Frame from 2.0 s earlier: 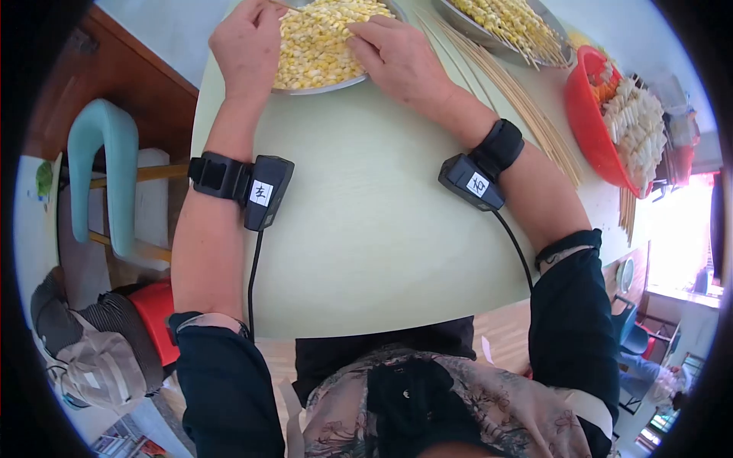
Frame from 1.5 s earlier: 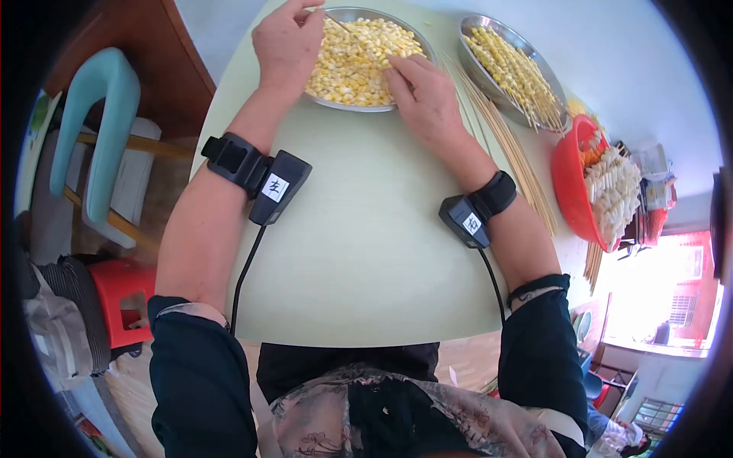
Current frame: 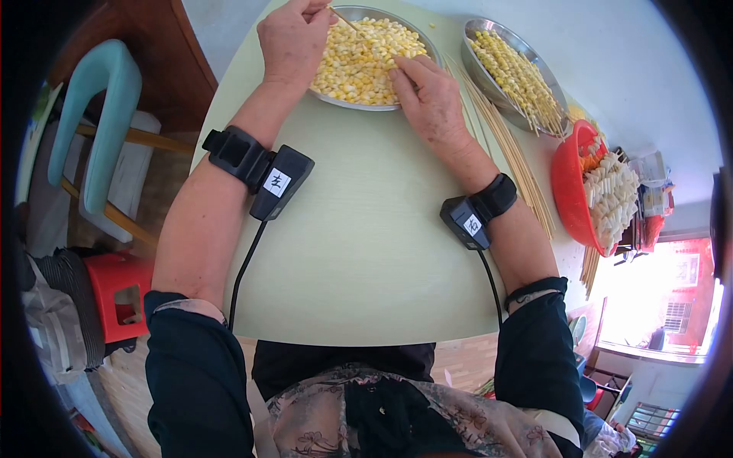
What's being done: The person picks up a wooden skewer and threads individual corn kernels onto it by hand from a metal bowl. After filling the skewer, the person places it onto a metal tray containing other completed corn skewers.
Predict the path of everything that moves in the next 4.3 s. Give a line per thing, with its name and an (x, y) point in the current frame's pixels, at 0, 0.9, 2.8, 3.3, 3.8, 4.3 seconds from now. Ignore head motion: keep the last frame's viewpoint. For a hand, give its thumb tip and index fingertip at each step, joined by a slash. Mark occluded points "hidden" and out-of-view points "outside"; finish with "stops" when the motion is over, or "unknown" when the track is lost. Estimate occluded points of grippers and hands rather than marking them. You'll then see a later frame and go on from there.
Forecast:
left hand: (328, 9)/(327, 3) (326, 10)/(323, 9) (327, 12)/(326, 9) (328, 12)/(325, 8) (329, 11)/(327, 9) (337, 17)/(338, 15)

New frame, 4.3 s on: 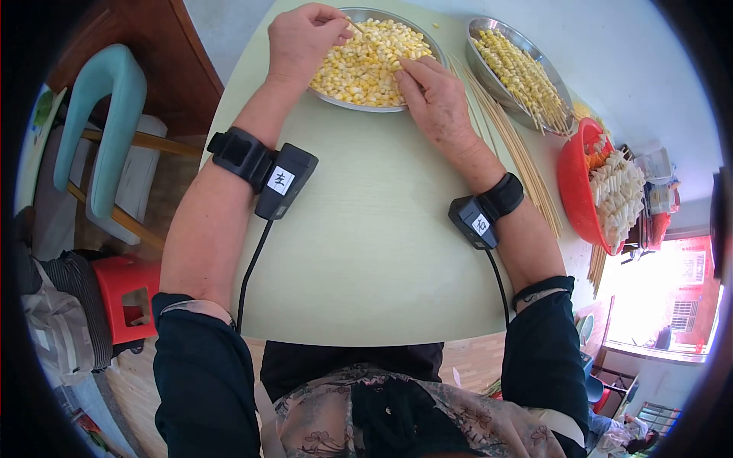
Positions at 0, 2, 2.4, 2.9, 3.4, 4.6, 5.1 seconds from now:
left hand: (340, 19)/(342, 17) (345, 46)/(345, 40) (336, 30)/(339, 23) (329, 14)/(327, 14) (320, 7)/(318, 6) stops

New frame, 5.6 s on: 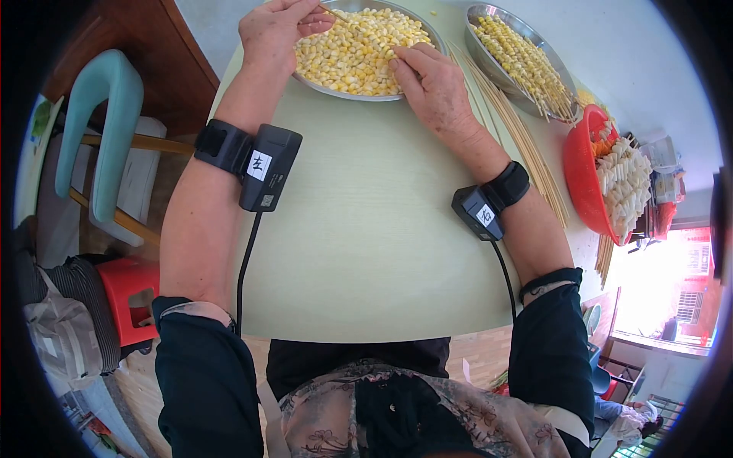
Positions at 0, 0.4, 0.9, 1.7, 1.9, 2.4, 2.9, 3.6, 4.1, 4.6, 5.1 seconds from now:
left hand: outside/(310, 1) outside/(311, 2) outside/(310, 2) (310, 0)/(314, 4) outside/(315, 3) (311, 2)/(311, 4) (309, 3)/(308, 5) outside/(311, 6) (311, 2)/(313, 8) (321, 3)/(322, 6) (324, 5)/(326, 10)

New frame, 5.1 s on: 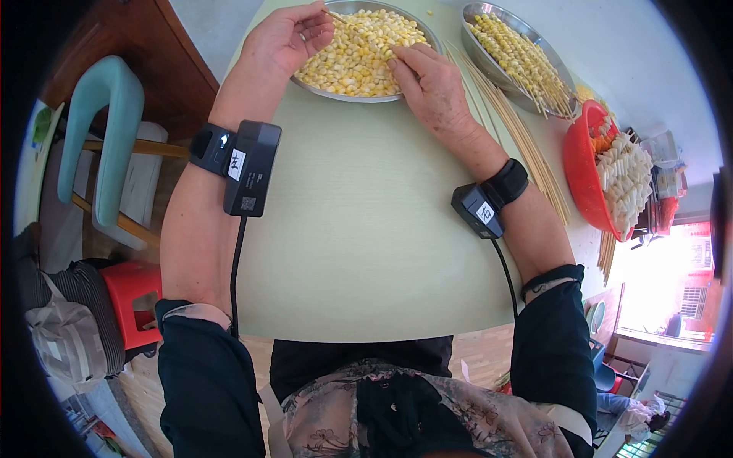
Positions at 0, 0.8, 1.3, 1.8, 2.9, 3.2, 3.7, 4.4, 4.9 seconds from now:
wooden skewer with corn kernels: (360, 32) (357, 29) (362, 25) (361, 25) (353, 25) (350, 27) stops
left hand: (311, 6)/(314, 11) (340, 12)/(342, 19) (330, 1)/(329, 16) (336, 56)/(334, 43) (320, 22)/(316, 25) (311, 9)/(309, 9) (306, 3)/(307, 4) outside outside

